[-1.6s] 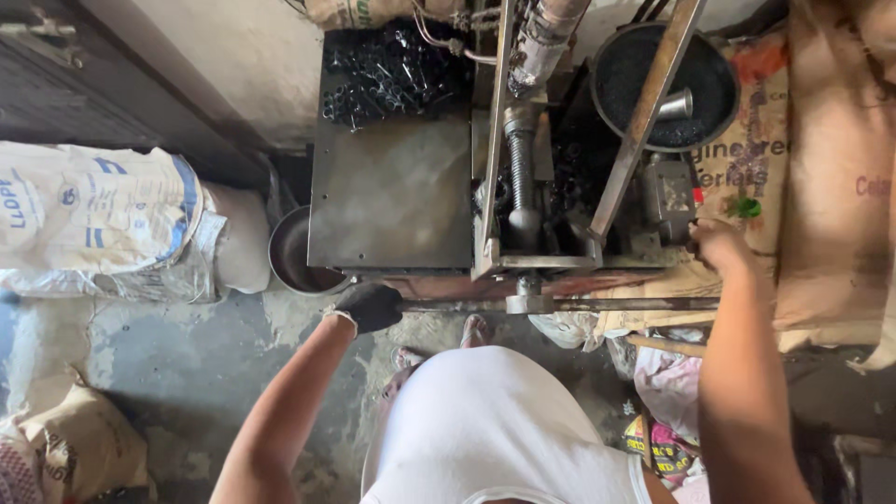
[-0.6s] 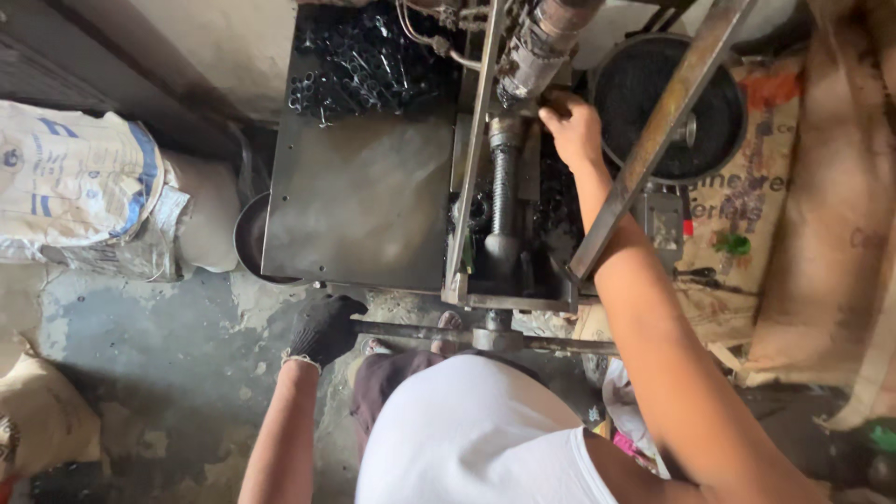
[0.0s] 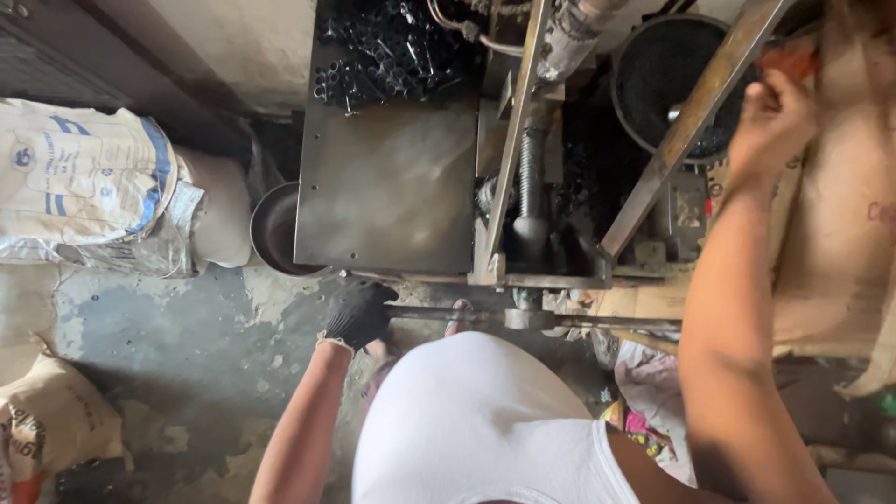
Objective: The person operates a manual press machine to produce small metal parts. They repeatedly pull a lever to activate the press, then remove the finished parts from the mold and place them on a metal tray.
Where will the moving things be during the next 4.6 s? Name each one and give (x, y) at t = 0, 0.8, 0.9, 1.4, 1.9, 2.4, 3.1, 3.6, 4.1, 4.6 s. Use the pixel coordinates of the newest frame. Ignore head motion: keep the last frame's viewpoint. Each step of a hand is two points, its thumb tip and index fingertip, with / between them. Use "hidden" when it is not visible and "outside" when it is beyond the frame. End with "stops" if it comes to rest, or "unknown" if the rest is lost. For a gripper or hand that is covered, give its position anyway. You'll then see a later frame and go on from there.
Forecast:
long steel vise handle bar: (529, 319) (582, 331) (600, 332) (542, 319) (536, 327) (589, 326) (571, 320) stops
metal mold half with ring cavities: (534, 104) (534, 104) (534, 104) (534, 104) (534, 104) (534, 104) (516, 112) (502, 119) (388, 200) (374, 202)
metal mold half with guide pins: (533, 96) (533, 96) (533, 96) (533, 96) (533, 96) (533, 96) (513, 103) (496, 109) (380, 190) (365, 189)
left hand: (383, 311)/(393, 297) (410, 305)/(402, 307) (418, 301)/(413, 303) (373, 261)/(383, 248) (353, 264)/(361, 251) (378, 244)/(385, 230) (514, 95)/(486, 60) (478, 118)/(456, 84) (360, 203)/(339, 162) (264, 239)/(247, 196)
right hand: (783, 85)/(789, 79) (809, 342)/(774, 339) (804, 351)/(771, 349) (409, 305)/(418, 303) (650, 325)/(636, 322) (745, 286)/(749, 286) (560, 113)/(556, 118) (546, 174)/(545, 170) (489, 105)/(488, 107) (537, 92)/(533, 87)

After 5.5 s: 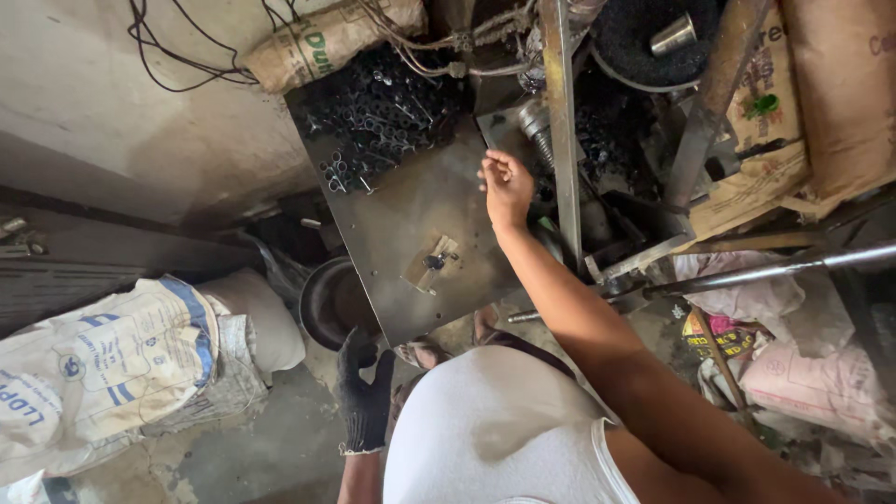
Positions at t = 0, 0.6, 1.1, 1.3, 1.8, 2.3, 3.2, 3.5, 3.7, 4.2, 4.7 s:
metal mold half with ring cavities: (440, 267) (440, 267) (440, 267) (440, 267) (439, 255) (441, 248) (467, 219) (494, 245) (491, 245) (466, 241) (466, 241)
metal mold half with guide pins: (426, 260) (426, 260) (426, 260) (426, 260) (425, 262) (428, 257) (449, 220) (475, 241) (472, 241) (445, 257) (425, 282)
left hand: (389, 352)/(358, 328) (374, 363)/(347, 345) (400, 309)/(389, 278) (420, 299)/(416, 259) (444, 292)/(419, 273) (440, 292)/(419, 269) (486, 243)/(456, 199) (510, 260)/(495, 195) (500, 263)/(494, 201) (473, 283)/(437, 228) (450, 311)/(399, 255)
right hand: (486, 160)/(488, 154) (485, 131)/(485, 124) unknown

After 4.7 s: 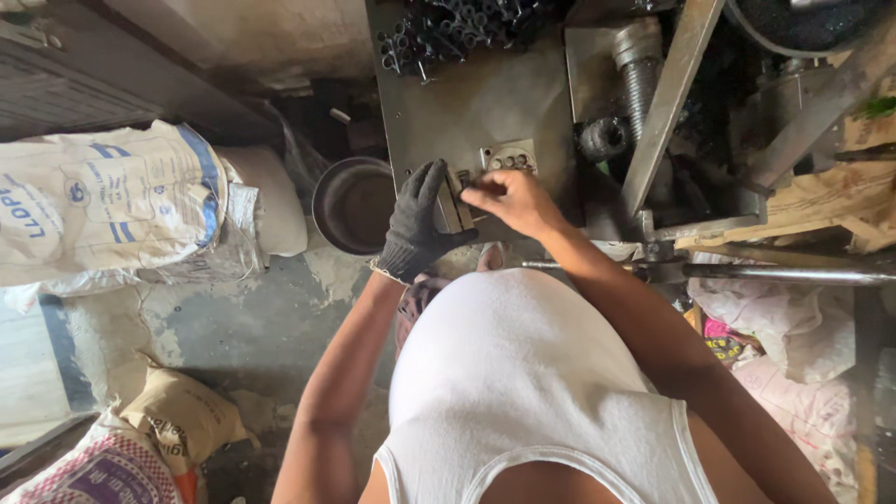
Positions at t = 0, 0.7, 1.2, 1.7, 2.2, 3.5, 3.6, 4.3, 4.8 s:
long steel vise handle bar: (714, 270) (714, 270) (714, 270) (714, 270) (714, 270) (714, 270) (714, 270) (714, 270) (744, 267)
metal mold half with ring cavities: (510, 162) (510, 162) (510, 162) (507, 179) (488, 189) (602, 31) (598, 39) (599, 33) (600, 28)
metal mold half with guide pins: (454, 202) (464, 192) (463, 194) (460, 194) (461, 186) (595, 22) (593, 29) (595, 21) (596, 15)
black molded ring cluster: (508, 164) (524, 110) hidden hidden hidden hidden hidden hidden hidden
left hand: (472, 236)/(439, 162) (473, 232)/(434, 154) (467, 231)/(436, 163) (466, 232)/(429, 165) (467, 230)/(453, 157) (572, 24)/(566, 15) (577, 37)/(570, 24) (619, 29)/(597, 26) (500, 169)/(499, 146)
right hand: (475, 193)/(482, 186) (545, 122)/(541, 122) (537, 90)/(536, 84) (543, 193)/(497, 147) (486, 225)/(485, 144) (671, 187)/(682, 182) (671, 187)/(682, 183) (690, 177)/(698, 170) (822, 286)/(818, 277)

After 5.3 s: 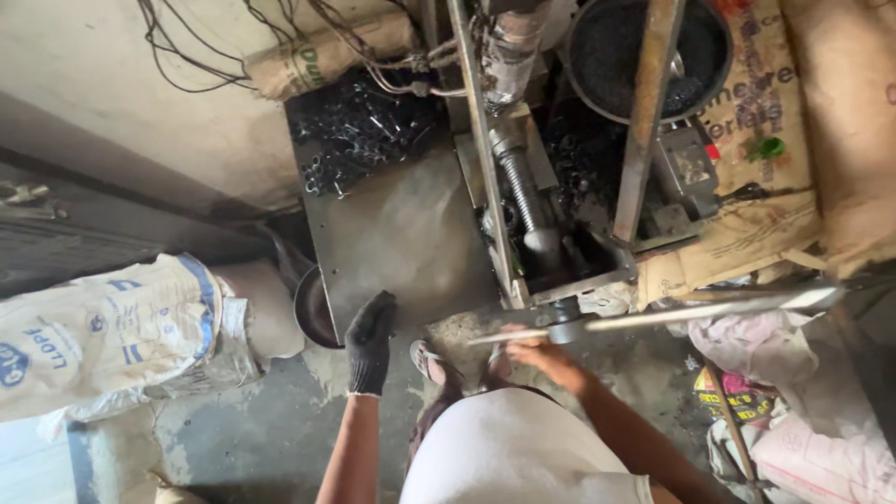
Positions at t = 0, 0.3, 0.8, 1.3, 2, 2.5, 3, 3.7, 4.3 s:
long steel vise handle bar: (651, 318) (655, 307) (638, 320) (600, 322) (570, 317) (574, 321) (565, 325) (580, 334) (583, 333)
small black switch lever: (742, 193) (742, 193) (742, 193) (742, 193) (742, 193) (749, 190) (697, 162) (707, 161) (709, 161)
left hand: (389, 312)/(388, 297) (396, 311)/(397, 295) (492, 364)/(492, 344) (453, 371)/(442, 372) (473, 357)/(463, 351) (486, 362)/(482, 361) (485, 370)/(480, 369) (509, 381)/(499, 380) (514, 376)/(497, 382)
right hand: (519, 347)/(512, 327) (625, 297)/(628, 282) (795, 292)/(782, 292) (787, 254)/(765, 251) (751, 249)/(734, 246) (737, 193)/(744, 178) (690, 154)/(691, 147) (699, 152)/(695, 145) (699, 156)/(698, 147)

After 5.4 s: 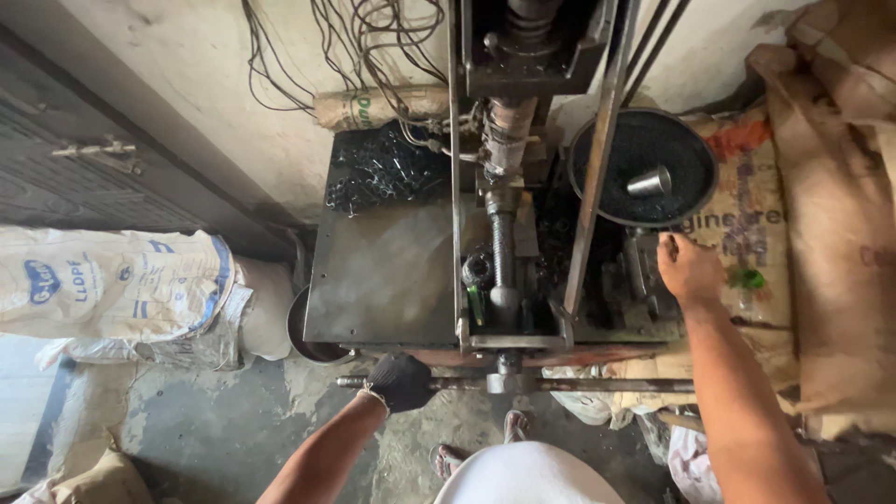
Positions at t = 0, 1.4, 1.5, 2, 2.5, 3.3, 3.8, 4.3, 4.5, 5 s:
long steel vise handle bar: (518, 384) (527, 364) (528, 362) (524, 364) (528, 375) (531, 375) (529, 365) (605, 392) (601, 382) (563, 358)
small black switch lever: (669, 246) (690, 307) (691, 308) (688, 305) hidden hidden (663, 266) stops
left hand: (435, 387)/(418, 389) (434, 369)/(425, 367) (433, 369)/(426, 365) (405, 372)/(392, 363) (394, 362)/(385, 360) (393, 366)/(386, 360) (393, 359)/(382, 359) (423, 364)/(419, 365) (439, 362)/(445, 348) (376, 303)/(382, 295)
right hand: (662, 238)/(667, 238) (686, 297)/(686, 291) (692, 298)/(690, 286) (695, 294)/(696, 288) (658, 227)/(655, 220) (629, 137)/(635, 129) (727, 303)/(735, 304) unknown

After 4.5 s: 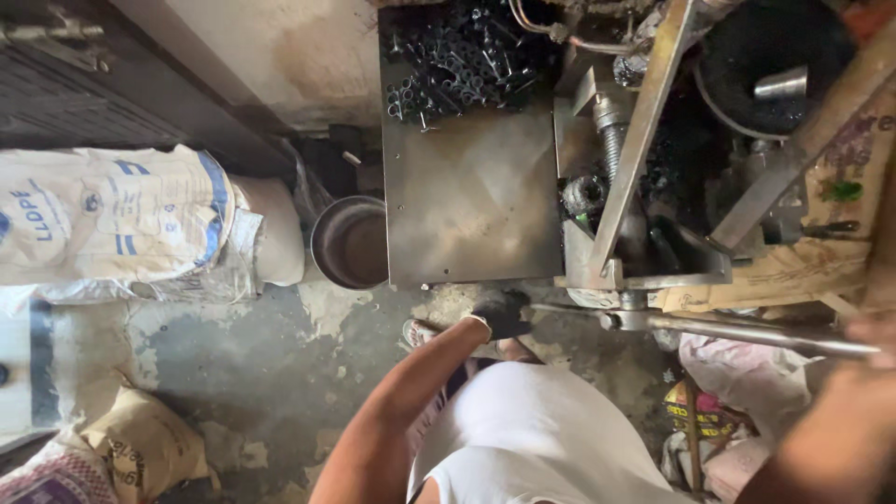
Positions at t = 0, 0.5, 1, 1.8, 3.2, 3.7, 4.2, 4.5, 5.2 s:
metal mold half with ring cavities: (595, 88) (595, 88) (595, 88) hidden (479, 218) (510, 221) (506, 230) (488, 212) (488, 212)
metal mold half with guide pins: (588, 80) (588, 80) (588, 80) hidden (462, 225) (490, 216) (487, 224) (444, 237) (444, 236)
black molded ring cluster: hidden hidden hidden hidden hidden hidden hidden (493, 207) (503, 164)
left hand: (525, 321)/(527, 303) (481, 280)/(484, 268) (480, 287)/(485, 275) (602, 91)/(571, 61) (488, 238)/(464, 183) (521, 239)/(518, 160) (507, 243)/(522, 171) (464, 257)/(444, 184) (444, 272)/(404, 197)

